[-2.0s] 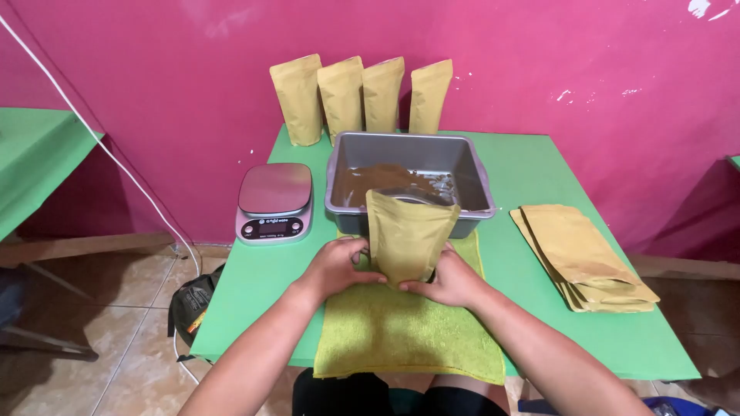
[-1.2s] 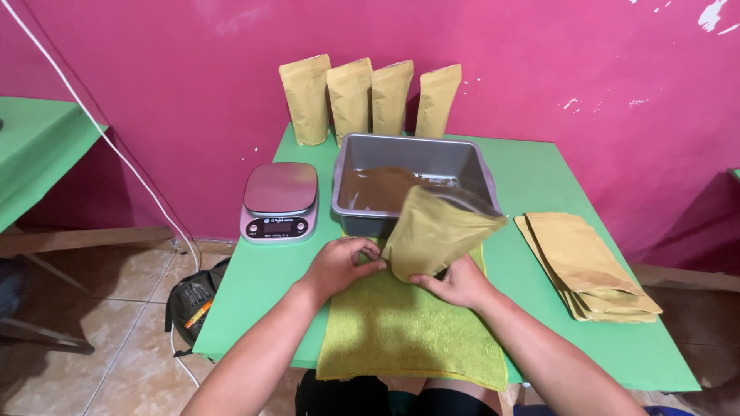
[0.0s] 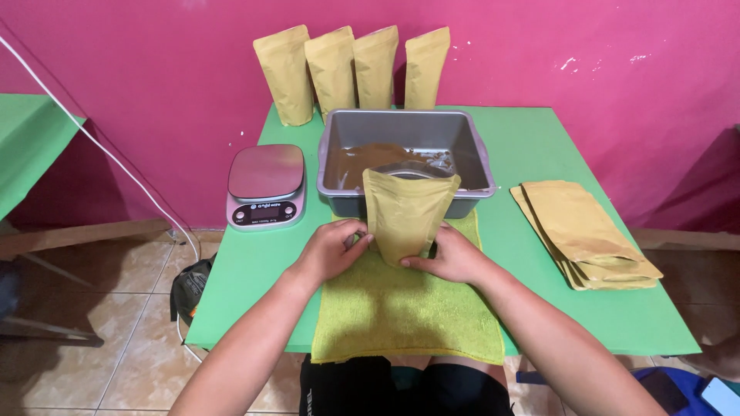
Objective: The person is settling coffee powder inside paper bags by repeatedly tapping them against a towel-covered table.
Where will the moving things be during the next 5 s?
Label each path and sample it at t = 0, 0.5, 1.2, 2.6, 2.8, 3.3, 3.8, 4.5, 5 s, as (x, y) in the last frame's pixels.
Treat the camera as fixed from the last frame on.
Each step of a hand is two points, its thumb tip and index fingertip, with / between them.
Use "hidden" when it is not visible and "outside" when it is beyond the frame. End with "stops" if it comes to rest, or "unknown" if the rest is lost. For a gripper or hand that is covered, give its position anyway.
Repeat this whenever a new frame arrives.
left hand: (369, 238)/(369, 238) (371, 244)/(371, 240) (383, 254)/(379, 221) (382, 257)/(374, 218) (382, 258)/(374, 218) (383, 258)/(374, 221) (382, 259)/(372, 229) (371, 254)/(371, 232) (369, 253)/(370, 226)

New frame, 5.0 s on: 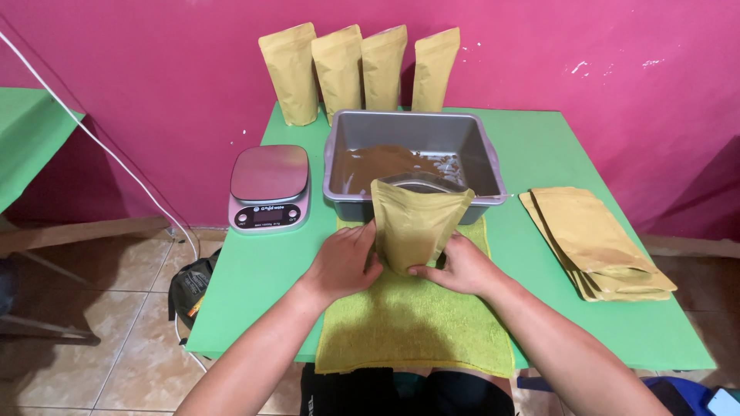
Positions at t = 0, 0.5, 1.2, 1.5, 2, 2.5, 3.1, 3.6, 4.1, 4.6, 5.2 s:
open kraft paper coffee pouch: (416, 225) (416, 226) (413, 226) (437, 213) (415, 225) (414, 225) (440, 216) (417, 233) (458, 234) (450, 260) (442, 255)
left hand: (374, 258)/(376, 230) (374, 259)/(374, 232) (372, 260)/(375, 231) (376, 257)/(376, 204) (384, 258)/(368, 255) (389, 263)/(368, 259) (390, 263)/(382, 223) (396, 271)/(371, 257) (392, 266)/(388, 230) stops
right hand: (414, 270)/(411, 241) (413, 271)/(412, 241) (416, 269)/(414, 243) (416, 261)/(414, 238) (424, 265)/(415, 237) (424, 267)/(414, 238) (420, 264)/(418, 235) (413, 278)/(407, 244) (422, 258)/(424, 230) (441, 244)/(447, 209) (441, 241)/(442, 207)

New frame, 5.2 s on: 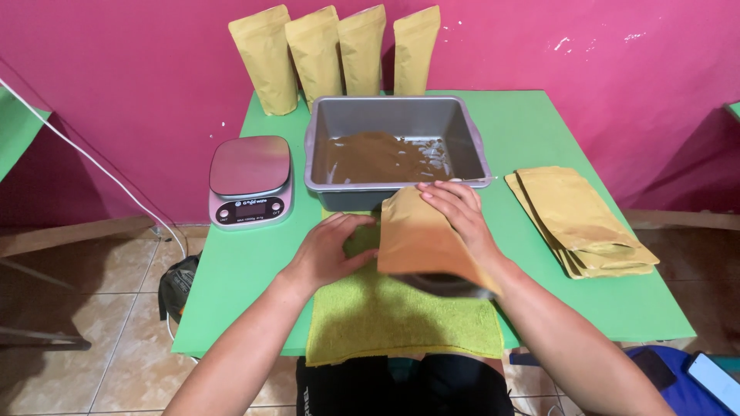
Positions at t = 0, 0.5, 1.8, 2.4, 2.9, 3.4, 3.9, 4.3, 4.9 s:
open kraft paper coffee pouch: (429, 240) (435, 241) (410, 213) (407, 204) (408, 206) (402, 220) (411, 209) (405, 217) (420, 223)
left hand: (377, 253)/(374, 221) (378, 251)/(374, 220) (369, 247)/(367, 244) (368, 241)/(371, 244) (365, 237)/(364, 236) (367, 245)/(359, 241) (364, 239)/(365, 235) stops
right hand: (427, 226)/(427, 192) (434, 222)/(424, 195) (437, 214)/(437, 208) (436, 213)/(436, 211) (438, 212)/(433, 209) (408, 258)/(407, 217) (406, 256)/(403, 223) (403, 265)/(397, 227) (402, 265)/(399, 220)

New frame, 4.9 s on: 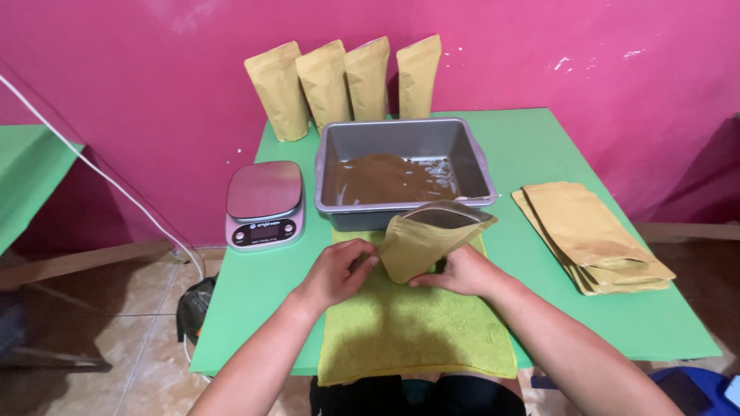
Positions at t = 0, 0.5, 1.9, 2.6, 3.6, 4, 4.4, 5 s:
open kraft paper coffee pouch: (427, 242) (408, 230) stops
left hand: (374, 261)/(376, 256) (371, 256)/(368, 242) (368, 259)/(369, 251) stops

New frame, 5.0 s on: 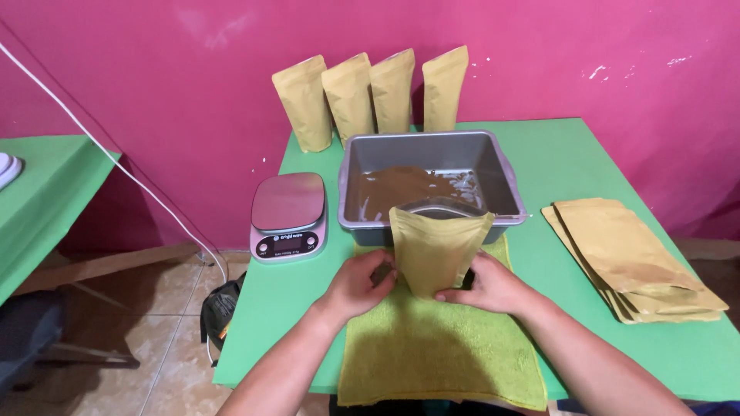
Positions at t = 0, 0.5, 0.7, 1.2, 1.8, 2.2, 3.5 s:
open kraft paper coffee pouch: (436, 250) (438, 250) (438, 251) (437, 248) (437, 250) (426, 251) (385, 242)
left hand: (394, 279)/(395, 267) (392, 278)/(395, 267) (392, 277)/(394, 267) (395, 280)/(393, 270) (393, 276)/(397, 271) (398, 279)/(390, 272) (373, 282)/(364, 286)
right hand: (439, 299)/(434, 260) (437, 299)/(432, 260) (436, 300)/(431, 261) (437, 301)/(435, 260) (421, 295)/(438, 277) (420, 305)/(433, 261) (613, 382)/(608, 373)

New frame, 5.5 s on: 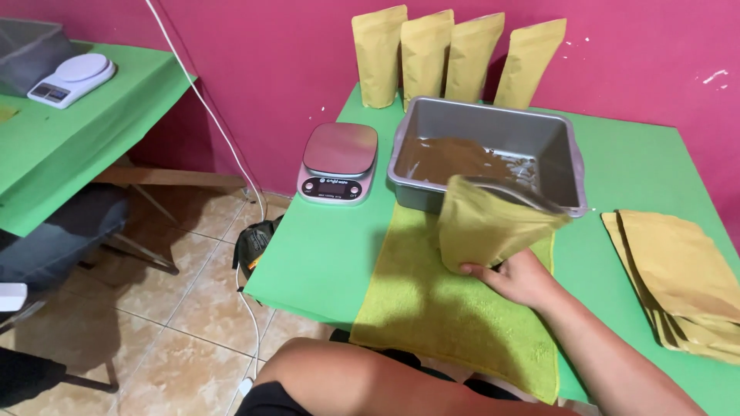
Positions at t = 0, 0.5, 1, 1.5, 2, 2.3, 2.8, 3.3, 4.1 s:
open kraft paper coffee pouch: (490, 225) (513, 218) (504, 218) (502, 221) (478, 216) (453, 189) (473, 214) stops
right hand: (466, 272)/(465, 246) (473, 265)/(472, 243) (471, 267)/(471, 243) (471, 269)/(474, 243) (474, 266)/(475, 237) (500, 242)/(496, 211) (487, 250)/(490, 235) (481, 254)/(494, 246) (522, 233)/(501, 223)

